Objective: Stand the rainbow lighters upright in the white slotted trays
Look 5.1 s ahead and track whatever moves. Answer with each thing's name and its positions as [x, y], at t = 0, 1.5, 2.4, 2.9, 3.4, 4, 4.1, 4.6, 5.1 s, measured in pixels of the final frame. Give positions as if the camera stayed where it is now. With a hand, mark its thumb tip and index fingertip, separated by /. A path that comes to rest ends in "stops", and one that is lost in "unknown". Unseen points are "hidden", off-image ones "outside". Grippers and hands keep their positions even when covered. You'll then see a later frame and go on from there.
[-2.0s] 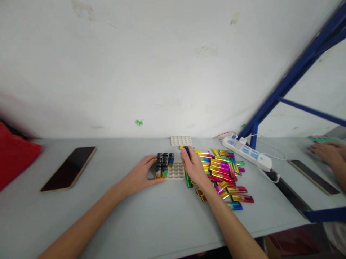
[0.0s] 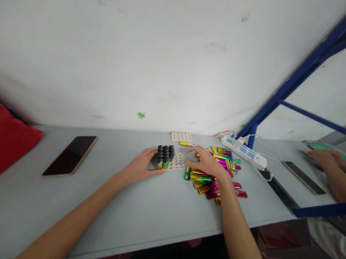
green and gold lighter: [188, 173] [186, 149] [188, 153] [184, 150] [174, 160] [170, 161] stops
silver and gold lighter: [201, 149] [201, 149] [201, 149] [201, 149] [201, 149] [201, 149] [201, 148] [201, 148] [192, 150]
right hand: [183, 167]/[186, 157] [184, 142]/[179, 143] [177, 147]/[186, 160] [178, 149]/[179, 157] [169, 157]/[179, 166] [177, 154]/[181, 163] [190, 147]/[188, 153] [200, 149]/[196, 148] [190, 139]/[188, 148]

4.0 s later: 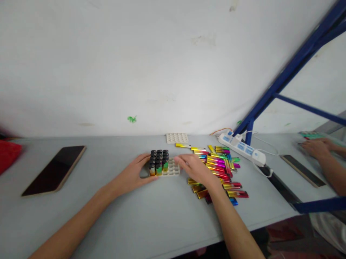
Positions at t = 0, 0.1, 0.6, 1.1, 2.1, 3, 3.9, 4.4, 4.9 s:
silver and gold lighter: [198, 149] [198, 149] [198, 148] [186, 153] [183, 155] [171, 167] [164, 170] stops
right hand: [172, 157]/[178, 167] [186, 148]/[185, 155] [197, 149]/[193, 148] [184, 142]/[184, 150] [178, 140]/[182, 160] [164, 164]/[174, 167] [177, 154]/[180, 160] [187, 149]/[186, 148] [182, 130]/[181, 134]

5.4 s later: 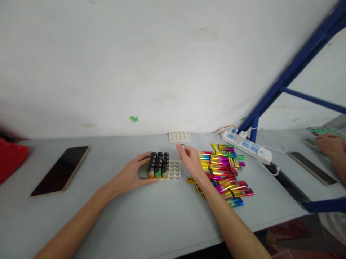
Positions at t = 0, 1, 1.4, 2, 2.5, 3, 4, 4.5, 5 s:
silver and gold lighter: [182, 147] [182, 150] [184, 152] [175, 158] [172, 158] stops
red and gold lighter: hidden hidden hidden hidden hidden [203, 153] [190, 147] [187, 151] [181, 154]
right hand: [173, 142]/[183, 158] [173, 148]/[181, 157] [174, 152]/[183, 160] [169, 153]/[176, 161] [169, 161]/[173, 164] [201, 152]/[198, 151] [187, 135]/[187, 145] [182, 136]/[188, 155] unknown

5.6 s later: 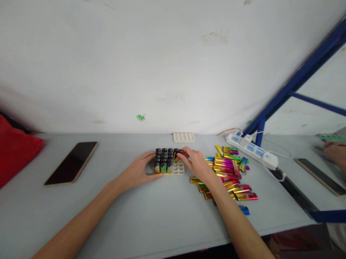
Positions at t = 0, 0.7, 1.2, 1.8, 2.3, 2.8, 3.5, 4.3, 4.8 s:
blue and gold lighter: [244, 210] [244, 210] [237, 206] [230, 186] [193, 144] [192, 155] [182, 157] [176, 159] [176, 159]
right hand: [175, 155]/[178, 157] [215, 137]/[203, 153] [239, 211]/[234, 201] [227, 181]/[225, 175] [186, 138]/[187, 142] [183, 150]/[189, 162] [177, 155]/[183, 163] [201, 150]/[200, 154] [224, 160]/[221, 160]

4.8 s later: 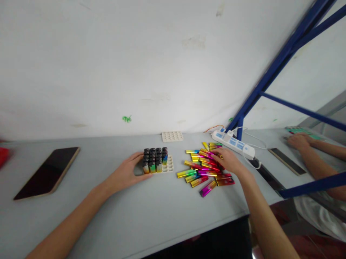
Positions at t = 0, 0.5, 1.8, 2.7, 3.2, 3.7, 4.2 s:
magenta and gold lighter: [215, 154] [197, 134] [177, 153] [166, 162] stops
right hand: [211, 155]/[208, 155] [202, 131]/[200, 136] [174, 142]/[170, 156] [161, 164]/[166, 165] [199, 139]/[198, 143] [213, 146]/[210, 144] [207, 147]/[211, 149]

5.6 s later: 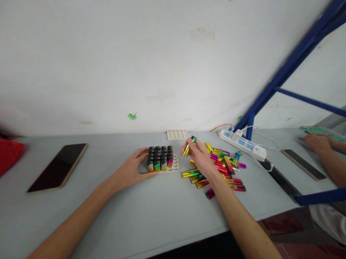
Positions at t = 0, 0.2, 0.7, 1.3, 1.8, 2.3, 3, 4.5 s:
green and gold lighter: [189, 147] [187, 147] [183, 158] [178, 163] [171, 164] stops
red and gold lighter: [229, 165] [229, 165] [229, 165] [229, 165] [229, 165] [228, 163] [226, 162] [183, 150]
right hand: [186, 138]/[186, 146] [178, 143]/[182, 153] [172, 156]/[182, 164] [171, 158]/[181, 165] [167, 169]/[173, 169] [207, 146]/[207, 149] [226, 164]/[227, 166] [179, 136]/[179, 155]

